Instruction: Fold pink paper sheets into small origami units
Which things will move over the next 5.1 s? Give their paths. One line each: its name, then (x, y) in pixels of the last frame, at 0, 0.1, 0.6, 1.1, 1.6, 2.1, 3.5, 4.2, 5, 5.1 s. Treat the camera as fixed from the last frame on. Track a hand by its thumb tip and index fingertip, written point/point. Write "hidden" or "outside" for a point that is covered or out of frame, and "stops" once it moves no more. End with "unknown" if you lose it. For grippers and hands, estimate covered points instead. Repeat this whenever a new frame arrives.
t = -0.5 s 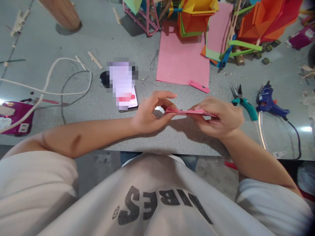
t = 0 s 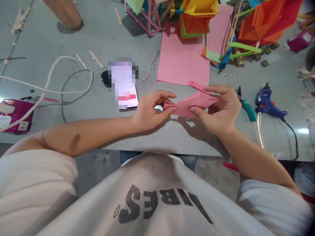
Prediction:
folded pink origami paper: (190, 105) (190, 105) (189, 103) (194, 97) (195, 98) (188, 103) (185, 99) (183, 104) stops
left hand: (177, 111)/(175, 98) (177, 110)/(176, 99) (177, 111)/(175, 99) (174, 99)/(174, 91) (176, 103)/(170, 110) (178, 107)/(174, 110) (175, 104)/(170, 93) (175, 109)/(170, 105) (175, 108)/(171, 110) (178, 110)/(171, 110)
right hand: (189, 107)/(202, 90) (189, 108)/(202, 90) (188, 108)/(203, 93) (195, 102)/(216, 91) (195, 100)/(216, 85) (186, 107)/(206, 91) (191, 103)/(204, 94) (188, 108)/(188, 105) (193, 108)/(191, 108) (194, 108)/(189, 109)

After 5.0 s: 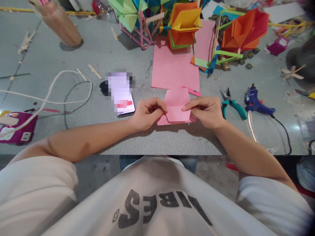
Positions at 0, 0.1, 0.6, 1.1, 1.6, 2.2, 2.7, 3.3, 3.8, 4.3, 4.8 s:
folded pink origami paper: (177, 108) (176, 108) (174, 106) (174, 108) (175, 115) (176, 116) (172, 106) (170, 101) (177, 109) (184, 116) (181, 106)
left hand: (168, 111)/(165, 113) (171, 113)/(165, 114) (171, 113)/(166, 93) (175, 113)/(169, 114) (169, 118)/(173, 121) (164, 115)/(173, 118) (167, 104)/(154, 99) (171, 110)/(166, 111) (173, 106)/(156, 115) (175, 114)/(159, 123) (174, 109)/(153, 117)
right hand: (185, 110)/(183, 110) (186, 111)/(181, 111) (176, 112)/(183, 93) (177, 110)/(178, 99) (173, 118)/(173, 121) (179, 115)/(172, 119) (177, 116)/(172, 116) (175, 132)/(167, 107) (161, 130)/(163, 124) (158, 132)/(157, 122) (159, 131)/(161, 120)

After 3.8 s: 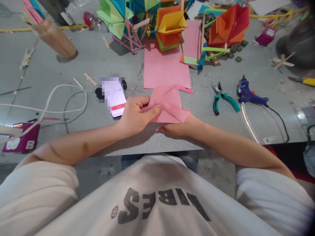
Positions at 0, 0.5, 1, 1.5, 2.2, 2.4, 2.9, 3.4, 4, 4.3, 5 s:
folded pink origami paper: (166, 106) (173, 112) (169, 103) (162, 103) (167, 111) (168, 112) (166, 113) (165, 117) (164, 114) (166, 114) (163, 114)
left hand: (162, 104)/(148, 114) (164, 111)/(149, 121) (162, 106)/(144, 116) (158, 104)/(150, 114) (159, 108)/(163, 106) (155, 109)/(159, 108) (163, 112)/(162, 107) (163, 116)/(165, 116) (157, 114)/(161, 114) (162, 115)/(163, 115) (164, 110)/(161, 111)
right hand: (157, 129)/(159, 122) (154, 131)/(153, 121) (155, 130)/(157, 119) (172, 99)/(169, 105) (172, 107)/(171, 104) (176, 106)/(171, 107) (178, 112)/(168, 118) (165, 115)/(165, 116) (166, 116)/(168, 114) (170, 111)/(171, 114) (168, 110)/(170, 110)

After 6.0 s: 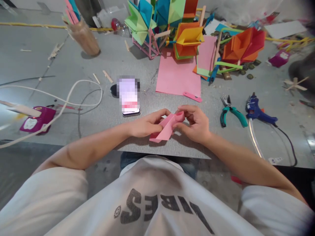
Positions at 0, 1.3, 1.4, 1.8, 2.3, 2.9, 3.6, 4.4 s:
folded pink origami paper: (167, 127) (167, 124) (167, 127) (165, 131) (166, 133) (167, 135) (168, 131) (170, 130)
left hand: (169, 133)/(173, 123) (172, 125)/(168, 125) (172, 125)/(170, 125) (171, 122)/(165, 130) (170, 125)/(169, 132) (169, 127)/(167, 136) (171, 126)/(174, 128) (172, 128)/(165, 134)
right hand: (172, 127)/(178, 109) (175, 123)/(173, 118) (177, 120)/(172, 119) (176, 121)/(172, 122) (174, 122)/(172, 119) (174, 121)/(176, 124) (173, 125)/(174, 125) (174, 118)/(177, 125)

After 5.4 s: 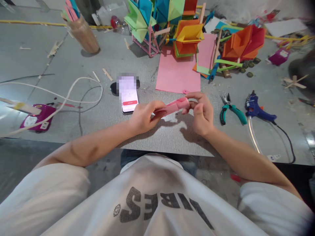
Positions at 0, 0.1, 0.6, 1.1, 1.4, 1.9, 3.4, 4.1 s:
folded pink origami paper: (172, 107) (172, 108) (175, 115) (174, 117) (174, 116) (175, 115) (172, 118) (170, 116)
left hand: (163, 113)/(165, 108) (162, 114)/(165, 111) (166, 124)/(176, 119) (162, 125)/(174, 119) (162, 125)/(173, 117) (165, 121)/(176, 115) (169, 127)/(175, 121) (167, 120)/(172, 107)
right hand: (197, 105)/(186, 99) (188, 115)/(186, 102) (178, 122)/(191, 110) (180, 123)/(184, 120) (183, 121)/(178, 117) (184, 116)/(177, 114) (182, 116)/(176, 119) (179, 113)/(179, 116)

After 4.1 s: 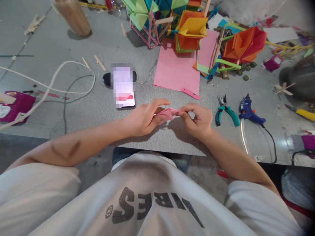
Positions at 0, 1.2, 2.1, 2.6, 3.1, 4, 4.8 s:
folded pink origami paper: (168, 114) (172, 116) (170, 112) (166, 122) hidden hidden (173, 113)
left hand: (165, 119)/(170, 105) (165, 120)/(162, 122) (167, 121)/(163, 123) (167, 128)/(175, 111) (233, 183)/(216, 141) (202, 133)/(200, 121) (177, 111)/(169, 117)
right hand: (178, 111)/(177, 115) (184, 108)/(183, 112) (180, 105)/(179, 110) (175, 113)/(174, 118) unknown

